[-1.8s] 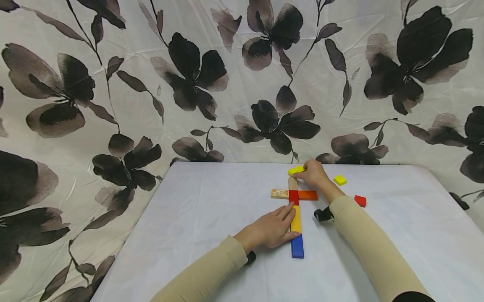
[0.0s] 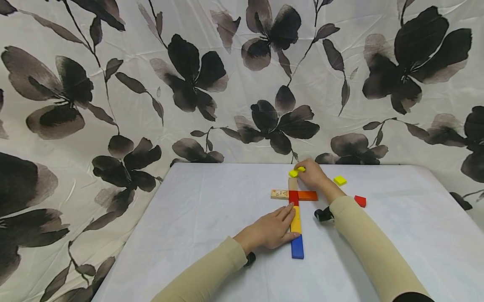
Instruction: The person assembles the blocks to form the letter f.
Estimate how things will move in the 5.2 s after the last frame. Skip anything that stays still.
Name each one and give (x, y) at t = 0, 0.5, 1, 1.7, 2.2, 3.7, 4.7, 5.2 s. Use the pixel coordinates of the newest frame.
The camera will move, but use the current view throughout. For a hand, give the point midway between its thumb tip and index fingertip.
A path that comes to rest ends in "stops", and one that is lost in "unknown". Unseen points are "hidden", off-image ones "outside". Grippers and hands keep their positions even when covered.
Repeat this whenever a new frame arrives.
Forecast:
right hand: (289, 171) (289, 170) (289, 171) (289, 171) (289, 171) (304, 167) stops

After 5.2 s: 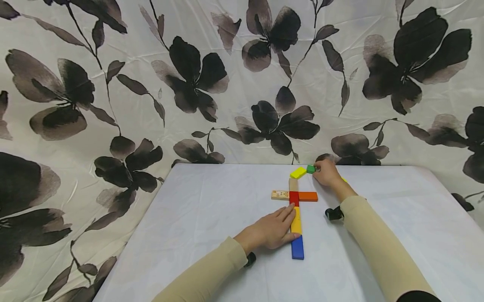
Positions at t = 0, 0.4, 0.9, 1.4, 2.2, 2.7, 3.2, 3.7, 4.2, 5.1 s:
small yellow square block: (341, 180) (341, 180) (341, 180) (341, 180) (340, 180) (340, 179) (331, 177) (324, 173) stops
right hand: (306, 169) (311, 169) (322, 171) (334, 179) (335, 182) (334, 182) (325, 179) (318, 175) (316, 175) (314, 175)

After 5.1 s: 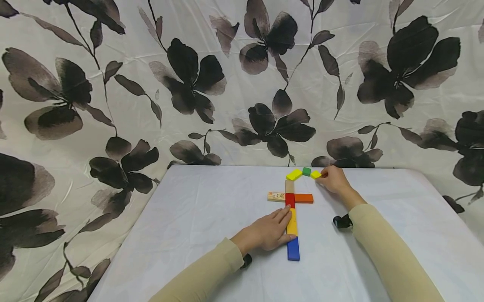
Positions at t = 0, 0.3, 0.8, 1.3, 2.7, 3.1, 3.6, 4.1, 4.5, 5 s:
small red block: (354, 205) (354, 205) (354, 205) (354, 205) (353, 201) (340, 193) (329, 183) (324, 182) stops
right hand: (310, 177) (310, 177) (315, 177) (326, 183) (347, 204) (333, 196) (323, 187) (318, 185) stops

